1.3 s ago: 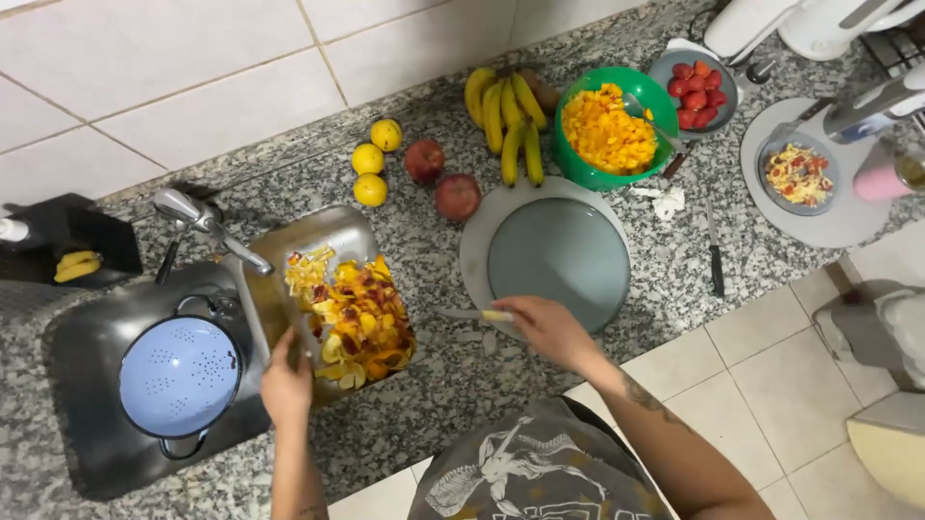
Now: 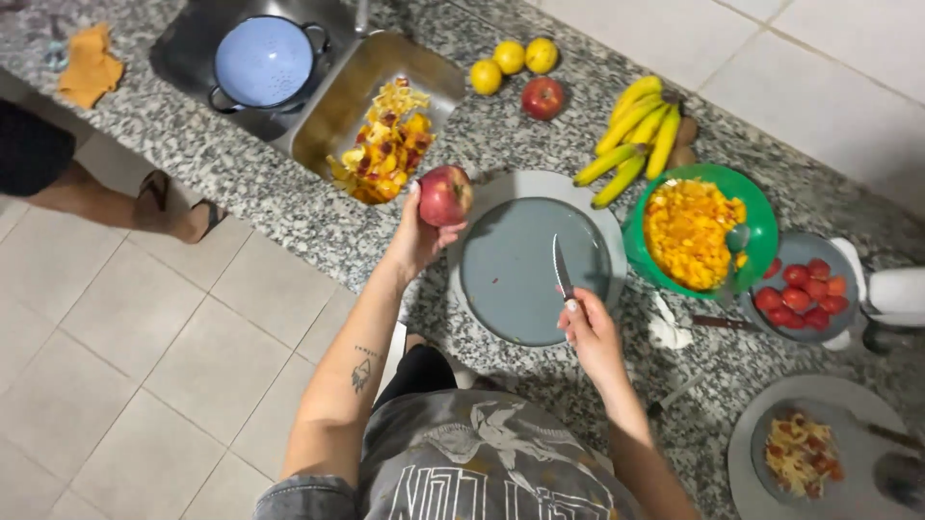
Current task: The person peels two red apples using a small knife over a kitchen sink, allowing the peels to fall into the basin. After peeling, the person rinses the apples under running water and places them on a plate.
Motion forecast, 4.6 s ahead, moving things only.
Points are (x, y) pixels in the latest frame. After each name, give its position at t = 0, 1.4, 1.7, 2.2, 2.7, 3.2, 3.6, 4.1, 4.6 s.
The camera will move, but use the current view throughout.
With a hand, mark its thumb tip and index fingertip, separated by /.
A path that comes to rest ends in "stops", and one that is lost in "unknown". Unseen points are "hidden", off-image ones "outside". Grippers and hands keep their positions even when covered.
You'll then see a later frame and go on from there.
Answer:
red apple: (444, 196) (306, 82) (289, 69) (298, 70) (306, 61) (316, 69) (319, 72) (286, 49) (289, 58)
small paring knife: (565, 282) (344, 88) (331, 81) (343, 80) (347, 72) (350, 80) (352, 77) (335, 74) (327, 60)
left hand: (416, 185)/(449, 195) (321, 147)/(317, 55) (322, 134)/(297, 50) (320, 118)/(304, 45) (303, 99)/(295, 26) (330, 120)/(302, 51) (336, 125)/(299, 58) (294, 103)/(276, 44) (309, 113)/(286, 43)
right hand: (573, 302)/(562, 292) (325, 123)/(365, 131) (324, 108)/(344, 128) (335, 107)/(357, 121) (338, 96)/(362, 113) (343, 100)/(364, 115) (324, 98)/(359, 106) (333, 98)/(349, 105) (305, 102)/(341, 106)

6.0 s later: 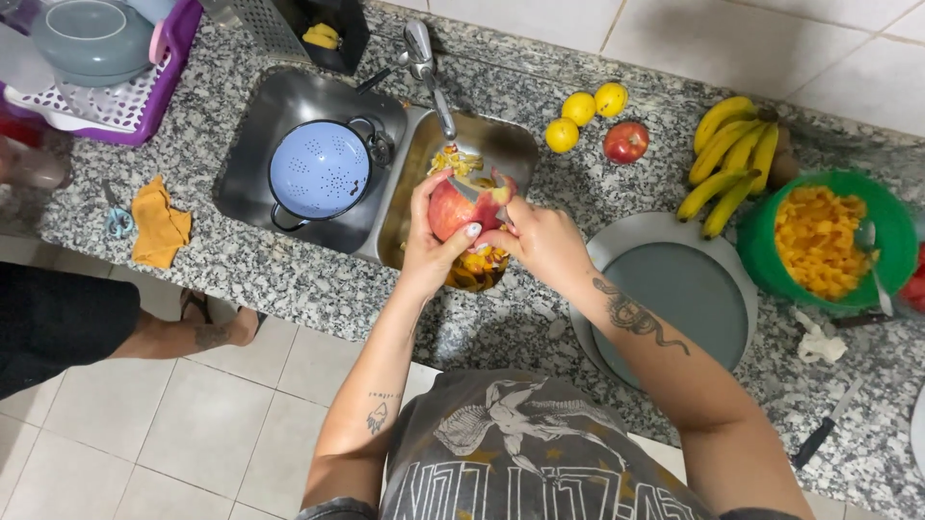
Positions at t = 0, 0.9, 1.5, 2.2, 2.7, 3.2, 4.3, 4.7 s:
red apple: (465, 209) (476, 214) (471, 210) (470, 202) (465, 211) (474, 209) (457, 189) (459, 201)
small paring knife: (476, 198) (494, 195) (487, 196) (466, 212) (478, 175) (494, 185) (463, 189) (462, 185)
left hand: (480, 227)/(443, 173) (490, 243)/(461, 177) (486, 234)/(452, 178) (472, 209)/(447, 180) (452, 235)/(447, 172) (463, 233)/(458, 170) (462, 198)/(435, 173) (438, 211)/(444, 151)
right hand: (478, 239)/(511, 221) (484, 257)/(512, 199) (479, 250)/(519, 219) (483, 229)/(512, 218) (472, 248)/(503, 209) (483, 240)/(524, 217) (473, 220)/(503, 202) (469, 231)/(503, 199)

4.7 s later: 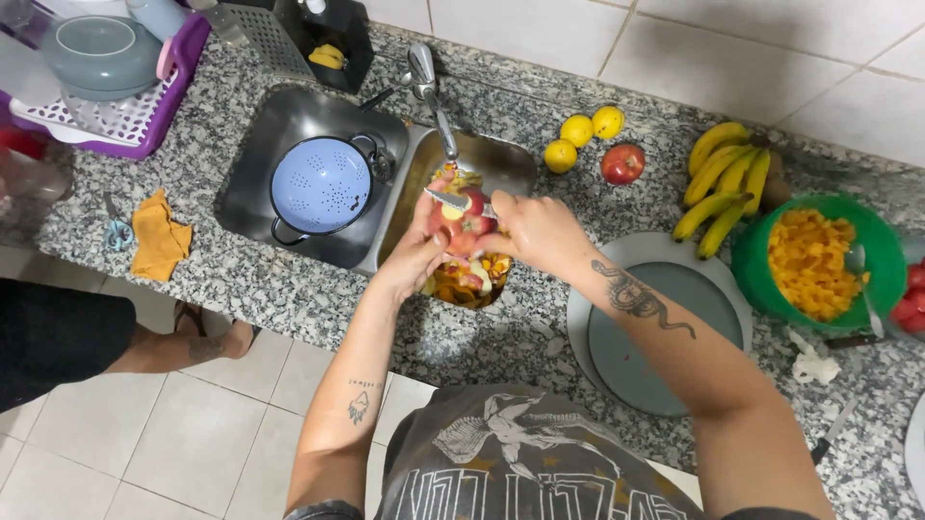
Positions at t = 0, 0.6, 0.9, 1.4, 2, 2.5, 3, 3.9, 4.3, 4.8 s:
red apple: (462, 221) (460, 200) (460, 197) (456, 195) (460, 206) (462, 209) (461, 202) (460, 196) (457, 201) (465, 218)
small paring knife: (465, 205) (463, 190) (464, 191) (462, 189) (469, 189) (479, 185) (459, 198) (460, 193) (478, 174) (489, 189)
left hand: (443, 232)/(448, 172) (465, 216)/(442, 176) (470, 210)/(443, 174) (471, 203)/(436, 168) (464, 213)/(443, 172) (465, 205)/(445, 175) (453, 191)/(446, 180) (463, 211)/(442, 183) (480, 235)/(437, 161) (477, 260)/(467, 184)
right hand: (471, 251)/(504, 219) (469, 239)/(504, 218) (473, 230)/(503, 216) (476, 222)/(501, 214) (465, 245)/(502, 208) (466, 258)/(507, 212) (465, 245)/(503, 211) (473, 228)/(506, 211) (478, 214)/(493, 218) (473, 255)/(520, 220)

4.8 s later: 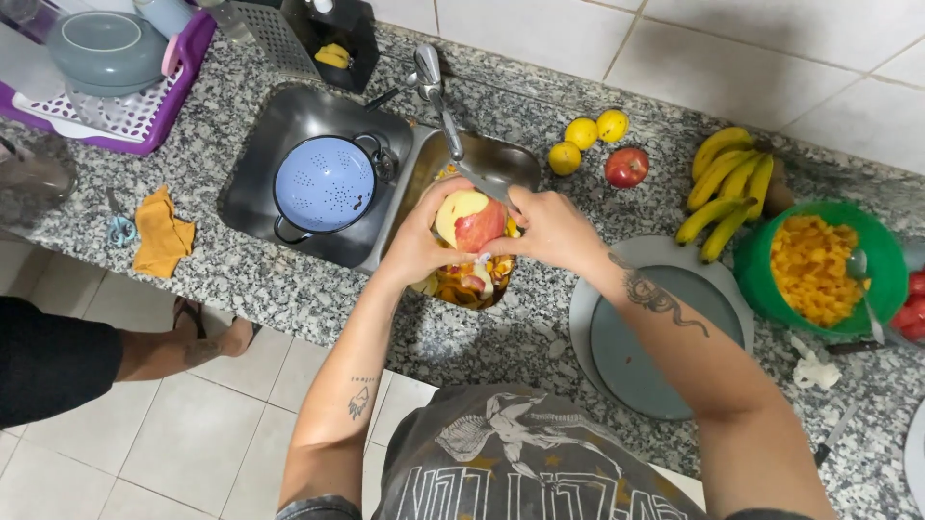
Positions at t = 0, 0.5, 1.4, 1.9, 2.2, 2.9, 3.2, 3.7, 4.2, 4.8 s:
small paring knife: (494, 191) (495, 190) (482, 193) (467, 195) (463, 199) (482, 184) (481, 194) (496, 176) (486, 183) (470, 196)
left hand: (481, 261)/(472, 185) (481, 265)/(475, 190) (488, 261)/(475, 186) (493, 243)/(466, 175) (492, 245)/(464, 179) (481, 255)/(470, 185) (484, 253)/(472, 184) (478, 251)/(458, 174) (474, 265)/(467, 181) (484, 244)/(457, 173)
right hand: (477, 257)/(525, 222) (481, 261)/(521, 222) (481, 259)/(520, 219) (484, 235)/(516, 210) (487, 224)/(510, 213) (474, 260)/(520, 222) (476, 250)/(520, 226) (481, 241)/(525, 217) (476, 269)/(520, 225) (479, 241)/(515, 220)

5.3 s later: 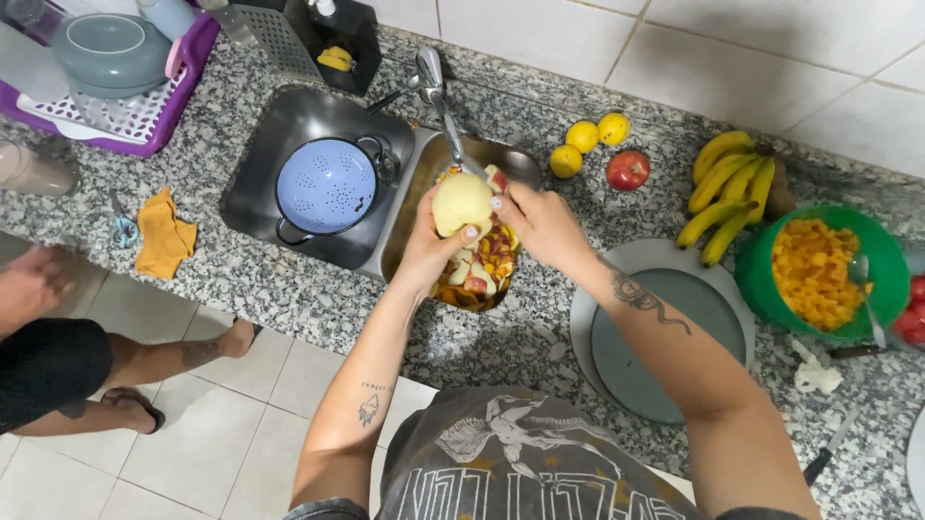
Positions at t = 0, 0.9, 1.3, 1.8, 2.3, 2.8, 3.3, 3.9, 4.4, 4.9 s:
red apple: (462, 205) (460, 213) (474, 199) (471, 188) (461, 184) (465, 203) (465, 199) (458, 192) (463, 214) (466, 220)
small paring knife: (483, 175) (477, 181) (482, 173) (476, 169) (458, 191) (483, 169) (468, 178) (452, 198) (469, 174) (481, 182)
left hand: (477, 231)/(446, 182) (465, 256)/(453, 171) (479, 239)/(462, 164) (479, 221)/(455, 159) (471, 209)/(438, 165) (458, 242)/(458, 165) (468, 233)/(453, 167) (468, 209)/(440, 172) (472, 251)/(453, 174) (467, 261)/(459, 175)
right hand: (491, 205)/(505, 213) (468, 257)/(504, 210) (483, 241)/(520, 205) (481, 218)/(519, 195) (480, 204)/(503, 197) (475, 245)/(510, 204) (473, 230)/(510, 208) (477, 216)/(504, 206) (466, 259)/(501, 206) (472, 275)/(502, 212)

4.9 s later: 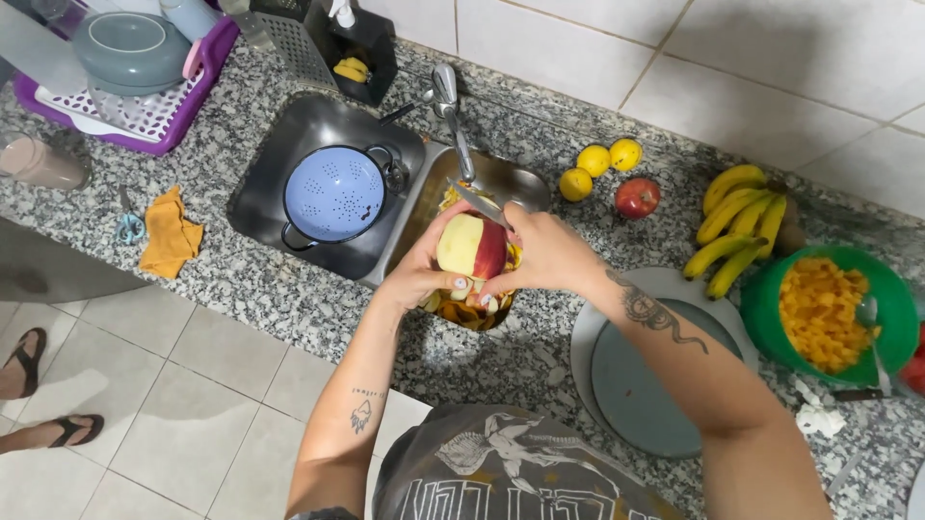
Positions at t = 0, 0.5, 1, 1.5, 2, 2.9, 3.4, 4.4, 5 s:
red apple: (471, 246) (475, 251) (474, 248) (475, 243) (473, 242) (458, 221) (470, 241) (468, 227) (471, 239)
small paring knife: (488, 209) (488, 219) (480, 226) (483, 213) (473, 226) (494, 202) (490, 208) (471, 217) (493, 209)
left hand: (470, 288)/(467, 200) (474, 292)/(476, 198) (475, 290)/(474, 200) (478, 284)/(466, 204) (481, 279)/(473, 198) (449, 230)/(440, 191) (470, 283)/(470, 199) (478, 255)/(452, 203) (436, 244)/(462, 198)
right hand: (474, 304)/(508, 240) (480, 307)/(514, 252) (479, 305)/(522, 261) (478, 292)/(514, 238) (479, 289)/(515, 247) (484, 254)/(515, 232) (477, 293)/(517, 242) (481, 257)/(517, 230) (484, 270)/(521, 236)

